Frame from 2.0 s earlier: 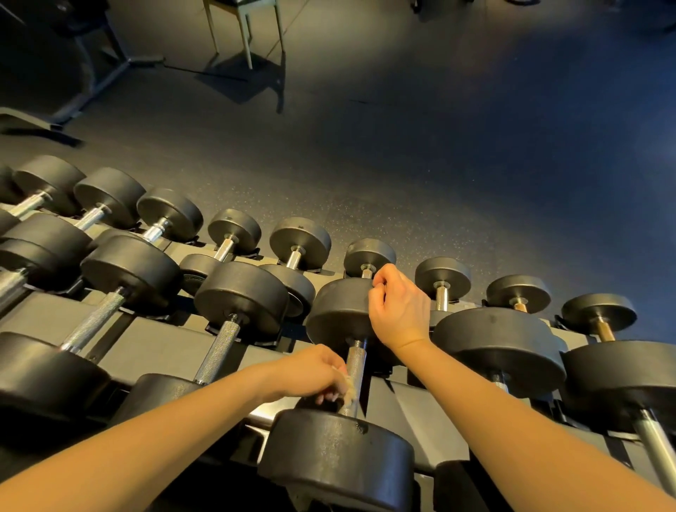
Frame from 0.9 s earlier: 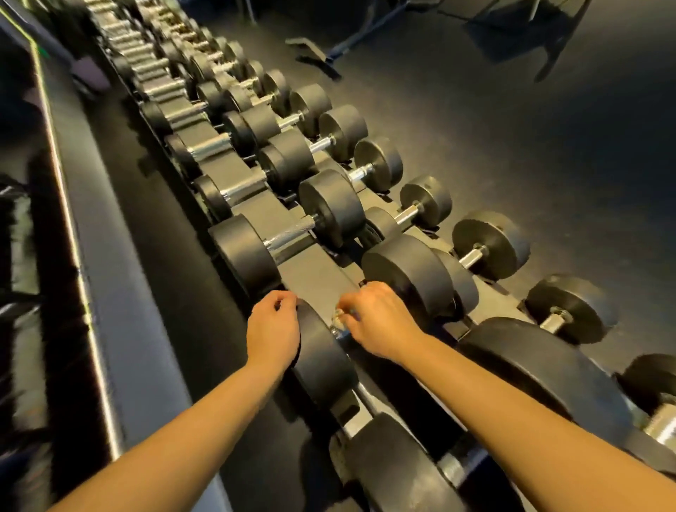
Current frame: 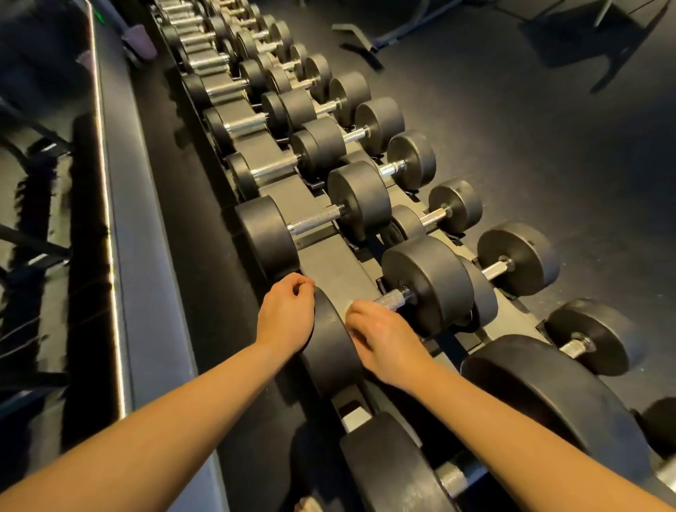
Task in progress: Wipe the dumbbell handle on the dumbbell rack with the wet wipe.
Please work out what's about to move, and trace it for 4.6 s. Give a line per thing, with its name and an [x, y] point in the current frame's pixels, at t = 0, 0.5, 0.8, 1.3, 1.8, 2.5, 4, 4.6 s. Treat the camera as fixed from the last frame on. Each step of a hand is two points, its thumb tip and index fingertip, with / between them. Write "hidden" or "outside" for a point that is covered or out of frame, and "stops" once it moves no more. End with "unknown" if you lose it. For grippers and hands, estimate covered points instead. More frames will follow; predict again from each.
crumpled wet wipe: [362, 313] [360, 325] [360, 330] hidden hidden hidden [363, 327] [370, 273]
left hand: [305, 278]/[313, 278] [304, 279]/[313, 278] [304, 278]/[312, 277] [303, 279]/[313, 278] [305, 278]/[314, 279] [304, 278]/[312, 281] [305, 279]/[314, 284] [373, 289]/[372, 284]
right hand: [347, 334]/[348, 334] [357, 343]/[357, 337] [353, 345]/[351, 337] [338, 308]/[342, 317] [346, 322]/[347, 331] [355, 343]/[347, 333] [361, 330]/[368, 339] [371, 273]/[364, 289]

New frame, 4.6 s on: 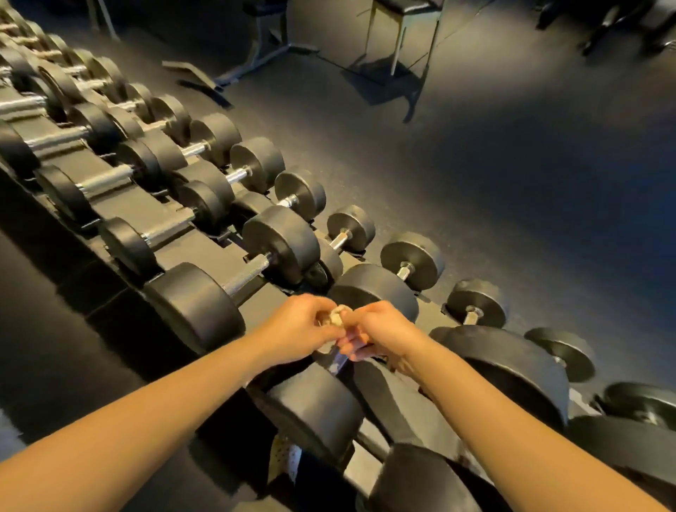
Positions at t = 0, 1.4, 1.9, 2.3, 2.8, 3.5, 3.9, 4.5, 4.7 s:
crumpled wet wipe: [338, 316] [365, 342] [371, 333] [346, 319] [351, 319] [359, 319] [354, 328] [356, 360] [362, 341]
left hand: [348, 330]/[342, 325] [356, 332]/[364, 337] [359, 345]/[369, 334] [350, 318]/[354, 329] [350, 328]/[361, 338] [350, 322]/[354, 327] [350, 327]/[351, 337] [347, 325]/[345, 343] [350, 331]/[348, 338]
right hand: [338, 315]/[336, 332] [397, 259]/[388, 272] [396, 259]/[389, 271] [391, 312]/[383, 311] [357, 345]/[351, 343] [366, 321]/[364, 313] [359, 330]/[353, 320] [356, 355]/[347, 356] [367, 329]/[367, 336]

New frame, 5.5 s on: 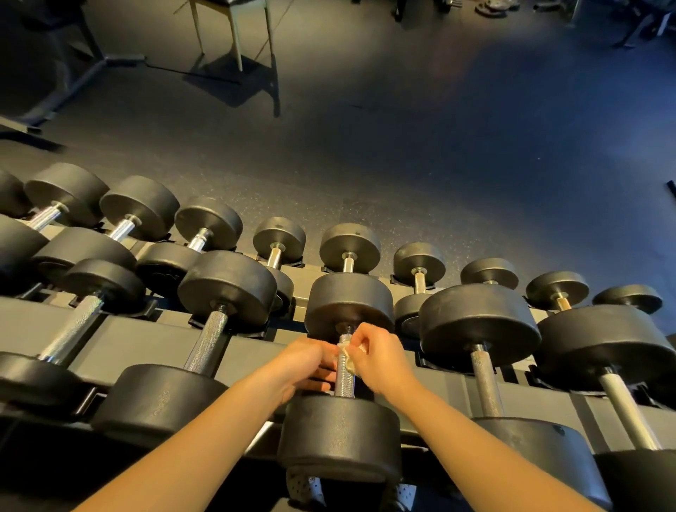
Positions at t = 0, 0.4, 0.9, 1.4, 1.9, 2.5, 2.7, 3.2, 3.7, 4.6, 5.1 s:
crumpled wet wipe: [348, 357] [334, 357] [340, 388] [360, 378] [334, 352] [329, 368] [328, 373] [223, 332] [193, 353] [209, 369] [207, 375]
left hand: [333, 359]/[346, 355] [325, 366]/[339, 368] [327, 382]/[336, 388] [324, 376]/[336, 388] [311, 371]/[316, 387] [224, 358]/[207, 348] [184, 356]/[156, 355] [123, 371]/[147, 378] [123, 367]/[122, 360] [122, 369]/[123, 362] [122, 370]/[132, 365]
right hand: [348, 345]/[346, 346] [334, 347]/[334, 345] [349, 386]/[351, 387] [358, 374]/[350, 383] [339, 362]/[341, 359] [335, 390]/[333, 398] [334, 368]/[324, 360] [219, 316]/[214, 319] [195, 351]/[191, 354] [211, 371]/[207, 364] [212, 384]/[206, 378]

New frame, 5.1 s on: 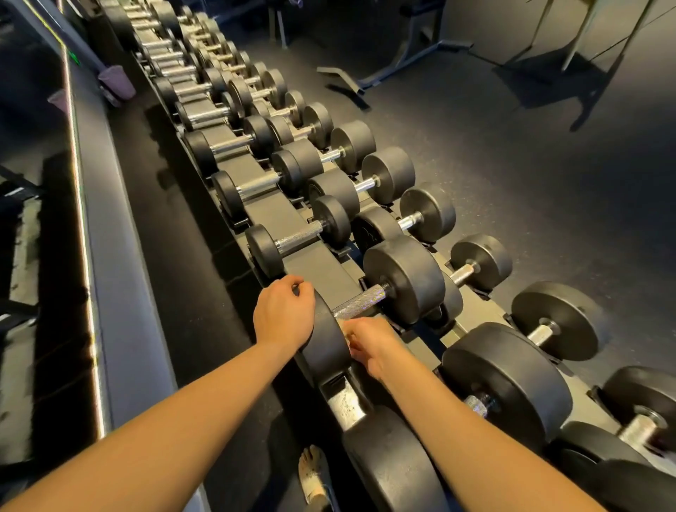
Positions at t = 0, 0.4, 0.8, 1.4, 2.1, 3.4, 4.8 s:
crumpled wet wipe: [342, 326] hidden hidden hidden [365, 294] [378, 282] [370, 294]
left hand: [300, 281]/[308, 282] [302, 280]/[308, 282] [301, 280]/[305, 277] [303, 280]/[307, 281] [337, 271]/[338, 273] [375, 281]/[383, 282] [377, 279]/[386, 306]
right hand: [341, 335]/[340, 327] [332, 309]/[331, 309] [328, 325]/[337, 325] [348, 339]/[328, 322] [375, 293]/[367, 298] [371, 286]/[372, 279] [426, 237]/[418, 244]

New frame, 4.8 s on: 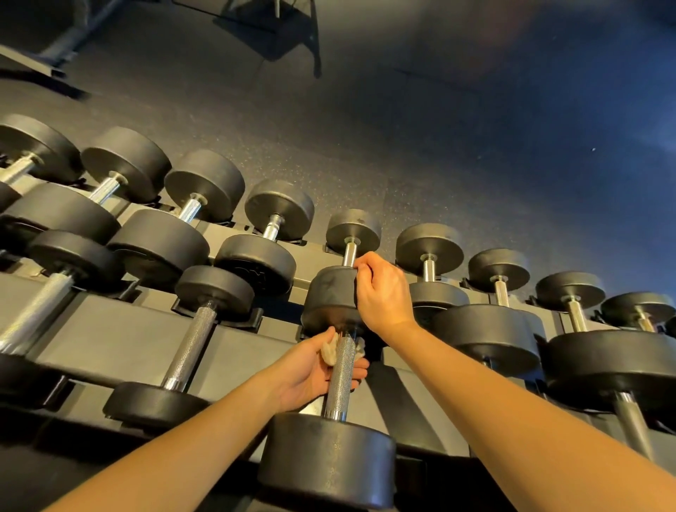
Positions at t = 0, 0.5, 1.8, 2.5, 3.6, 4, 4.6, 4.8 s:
crumpled wet wipe: [336, 350] [355, 335] [320, 401] [314, 397] [336, 369] [344, 359] [354, 368] [354, 374]
left hand: [333, 330]/[359, 350] [354, 333]/[353, 330] [323, 408]/[325, 406] [318, 387]/[326, 391] [367, 361]/[362, 367] [337, 345]/[340, 325] [336, 312]/[341, 271] [333, 320]/[340, 273]
right hand: [364, 261]/[355, 271] [362, 262]/[355, 271] [362, 263]/[354, 271] [364, 264]/[356, 273] [391, 289]/[385, 288] [348, 356]/[349, 367] [352, 368]/[339, 374] [351, 371]/[341, 381]

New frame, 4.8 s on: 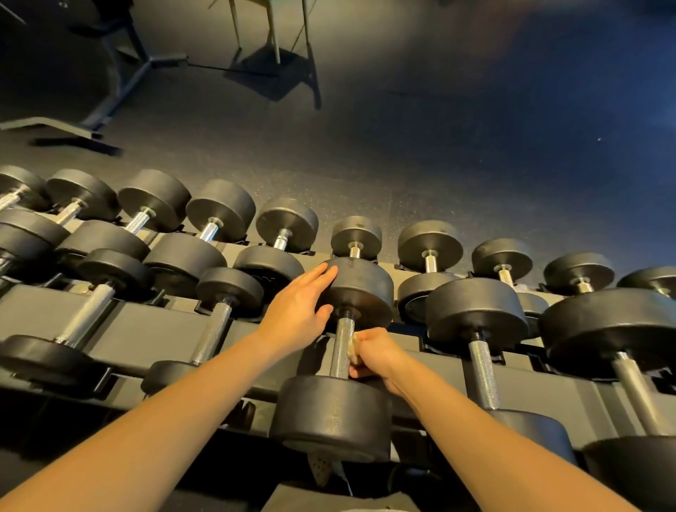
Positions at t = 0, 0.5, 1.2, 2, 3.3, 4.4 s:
crumpled wet wipe: [354, 349] [342, 362] [238, 318] hidden [211, 335] [195, 348]
left hand: [330, 301]/[333, 261] [323, 304]/[325, 269] [167, 350]/[160, 358] [144, 375]/[154, 366] [146, 369]/[160, 357] [196, 340]/[191, 344]
right hand: [351, 348]/[342, 355] [360, 364]/[360, 370] [247, 307]/[247, 312] [191, 347]/[196, 351] [212, 320]/[213, 328] [198, 278]/[214, 272]

